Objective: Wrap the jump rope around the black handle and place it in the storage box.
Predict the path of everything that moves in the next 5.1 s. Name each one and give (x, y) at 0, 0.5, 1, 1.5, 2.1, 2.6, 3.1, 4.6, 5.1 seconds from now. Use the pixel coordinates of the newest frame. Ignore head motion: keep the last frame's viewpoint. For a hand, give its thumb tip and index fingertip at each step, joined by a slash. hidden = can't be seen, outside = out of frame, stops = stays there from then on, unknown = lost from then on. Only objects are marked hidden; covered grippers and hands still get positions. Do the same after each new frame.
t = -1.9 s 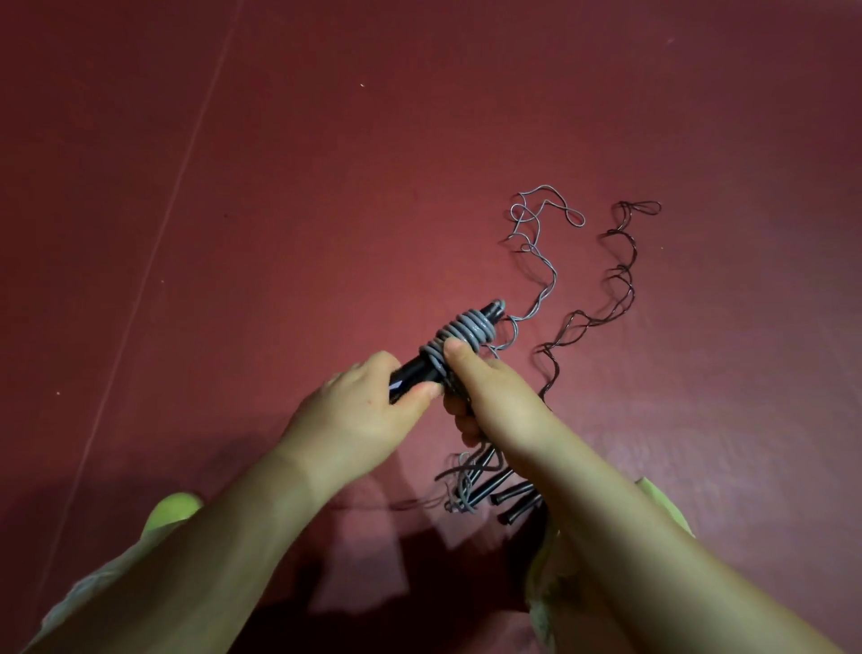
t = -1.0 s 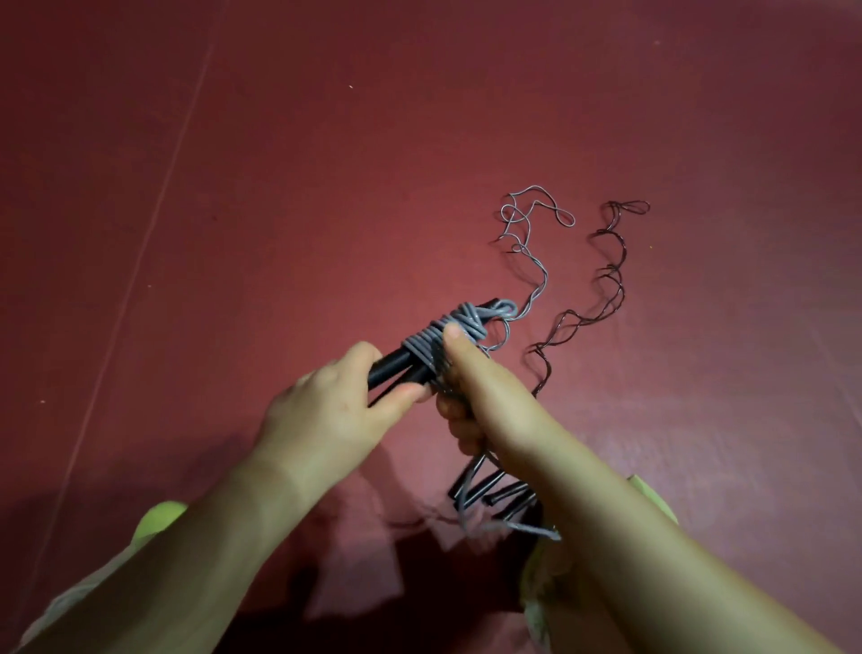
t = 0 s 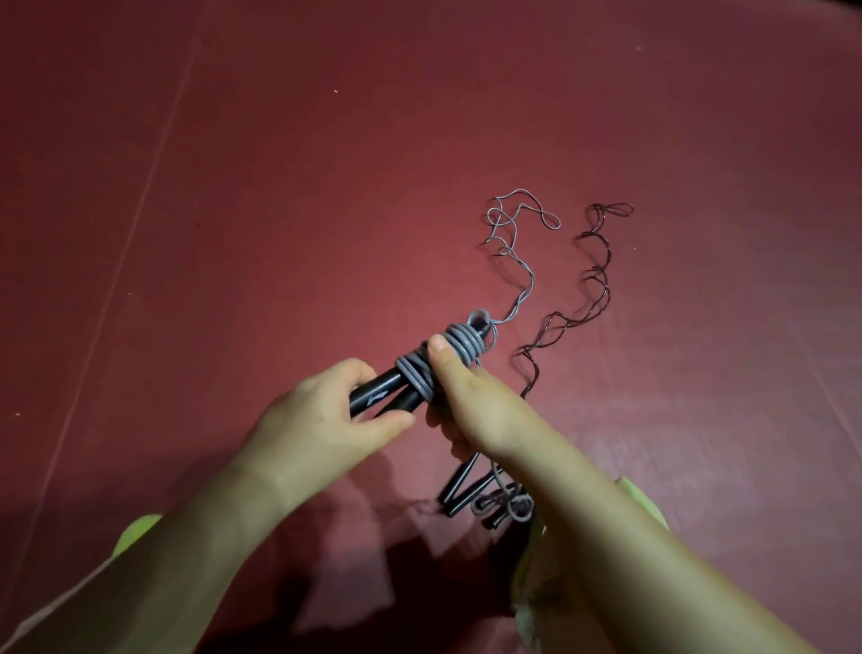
gray jump rope with black handles: (424, 367) (418, 359) (422, 368) (422, 352) (411, 371) (424, 370) (405, 364) (395, 369) (406, 373)
left hand: (409, 408)/(369, 400) (379, 349)/(417, 425) (399, 388)/(378, 399) (370, 341)/(421, 444) (383, 363)/(361, 426) (391, 380)/(432, 439) (370, 341)/(405, 425) (410, 413)/(389, 414) (382, 378)/(411, 429)
right hand: (423, 332)/(420, 422) (418, 329)/(427, 390) (424, 322)/(429, 395) (426, 328)/(412, 382) (414, 335)/(418, 410) (428, 347)/(442, 383) (422, 344)/(424, 398) (408, 357)/(417, 416) (417, 345)/(429, 385)

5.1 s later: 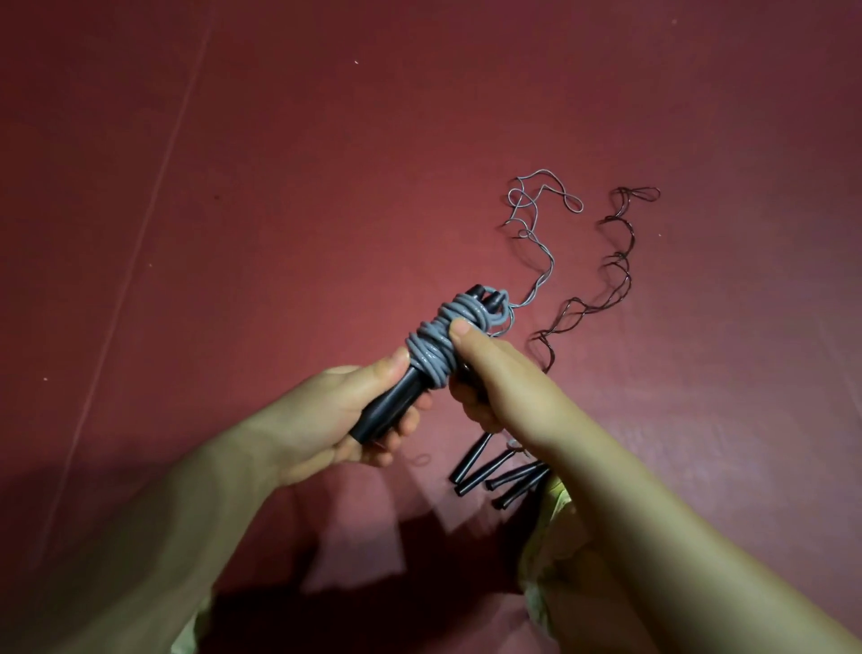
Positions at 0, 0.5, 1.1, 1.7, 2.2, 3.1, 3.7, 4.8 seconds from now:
gray jump rope with black handles: (434, 351) (428, 367) (420, 373) (426, 376) (415, 374) (390, 357) (401, 374) (377, 411)
left hand: (411, 354)/(436, 406) (432, 388)/(423, 402) (430, 387)/(396, 405) (436, 390)/(429, 400) (419, 404)/(427, 346) (422, 391)/(420, 349) (423, 356)/(425, 317) (403, 350)/(421, 359)
right hand: (446, 322)/(456, 364) (440, 330)/(461, 384) (432, 340)/(444, 396) (439, 343)/(449, 387) (435, 398)/(424, 376) (458, 347)/(435, 337) (441, 349)/(450, 323) (442, 380)/(461, 346)

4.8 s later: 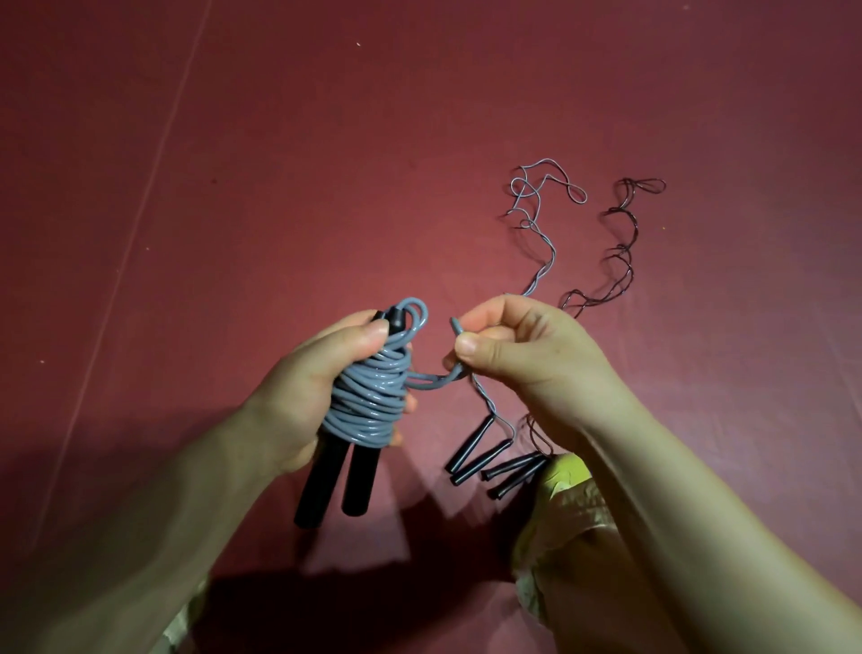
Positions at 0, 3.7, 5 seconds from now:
gray jump rope with black handles: (368, 398) (329, 462) (369, 479)
left hand: (396, 336)/(414, 346) (401, 343)/(430, 399) (432, 399)/(453, 393)
right hand: (434, 367)/(455, 333) (382, 378)/(403, 358) (439, 323)/(447, 357)

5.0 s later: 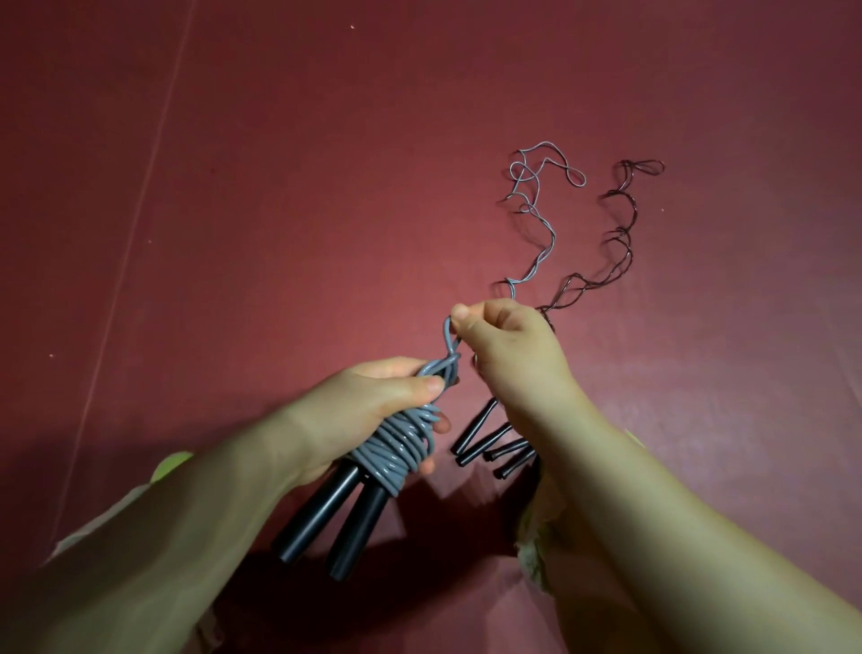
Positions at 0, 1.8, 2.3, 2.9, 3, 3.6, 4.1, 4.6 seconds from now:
gray jump rope with black handles: (393, 448) (732, 622) (783, 648) hidden hidden hidden hidden hidden
gray jump rope with black handles: (550, 248) (550, 248) (550, 248) (507, 293) (507, 293) (456, 353) (407, 373) (375, 469)
left hand: (445, 377)/(464, 371) (749, 582)/(686, 546) (649, 394)/(606, 382) (466, 378)/(453, 382) (455, 372)/(441, 378) (414, 363)/(412, 370) (432, 382)/(445, 355) (435, 500)/(429, 518)
right hand: (448, 305)/(457, 338) (744, 599)/(734, 600) (661, 421)/(653, 411) (497, 381)/(502, 392) (482, 381)/(491, 399) (451, 377)/(455, 385) (425, 299)/(426, 312) (440, 415)/(448, 415)

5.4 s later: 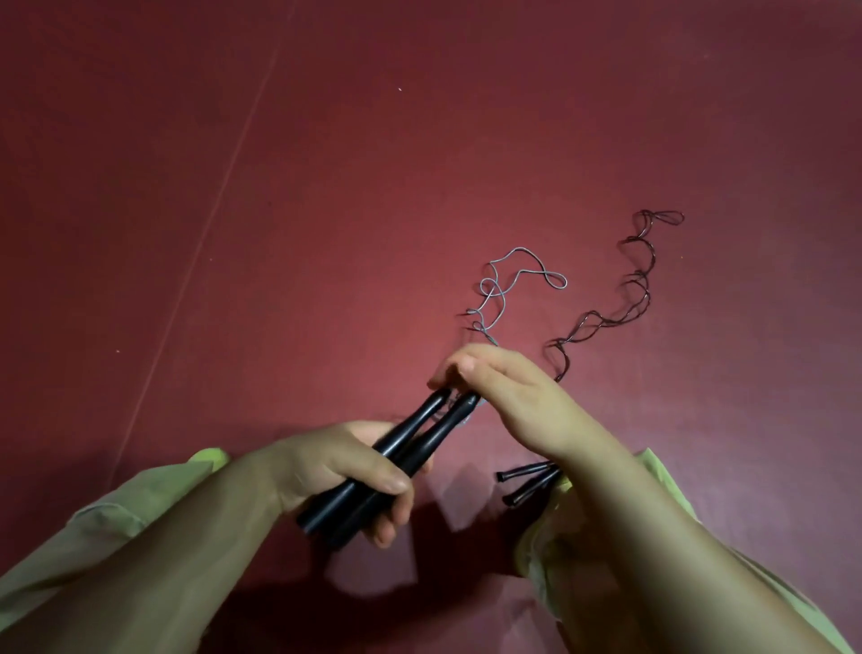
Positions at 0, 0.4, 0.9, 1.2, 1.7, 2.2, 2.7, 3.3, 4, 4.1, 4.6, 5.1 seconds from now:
gray jump rope with black handles: (399, 456) (398, 473) (371, 491) (336, 469) (343, 441) (346, 420) (398, 451) (375, 431) (377, 429) (376, 429) (381, 425) (385, 404)
left hand: (403, 502)/(426, 470) (424, 499)/(434, 468) (418, 485)/(433, 482) (382, 464)/(380, 466) (373, 405)/(356, 425) (389, 412)/(404, 383) (448, 495)/(452, 484) (419, 413)/(427, 412) (419, 408)/(424, 380) (416, 410)/(422, 384) (415, 377)/(426, 372) (400, 364)/(410, 380)
right hand: (456, 355)/(437, 386) (423, 352)/(440, 392) (401, 374)/(418, 422) (421, 393)/(455, 436) (399, 414)/(423, 447) (401, 423)/(411, 416) (415, 401)/(438, 407) (415, 369)/(403, 374) (415, 355)/(430, 383) (414, 352)/(427, 383) (412, 356)/(431, 393) (414, 351)/(424, 402)

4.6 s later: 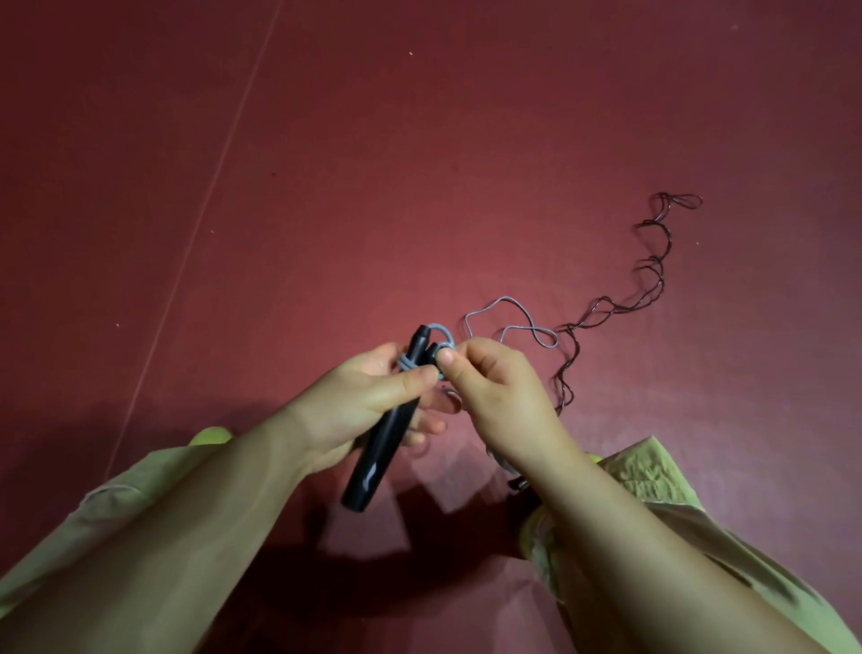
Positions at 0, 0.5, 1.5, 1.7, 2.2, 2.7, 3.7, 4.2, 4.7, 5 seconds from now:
gray jump rope with black handles: (396, 413) (397, 391) (444, 460) (417, 428) (418, 408) (417, 384) (430, 376) (425, 384) (427, 386) (413, 368)
left hand: (441, 368)/(450, 362) (422, 353)/(432, 370) (482, 434)/(469, 453) (451, 386)/(471, 420) (451, 366)/(459, 395) (437, 374)/(424, 399) (445, 426)/(445, 422) (427, 424)/(389, 405) (427, 351)/(449, 417) (405, 352)/(411, 397)
right hand: (435, 345)/(454, 384) (437, 340)/(447, 393) (456, 379)/(477, 390) (466, 316)/(463, 372) (451, 343)/(467, 379) (450, 341)/(456, 402) (474, 316)/(467, 358) (447, 348)/(462, 387) (459, 335)/(452, 375) (438, 361)/(428, 409)

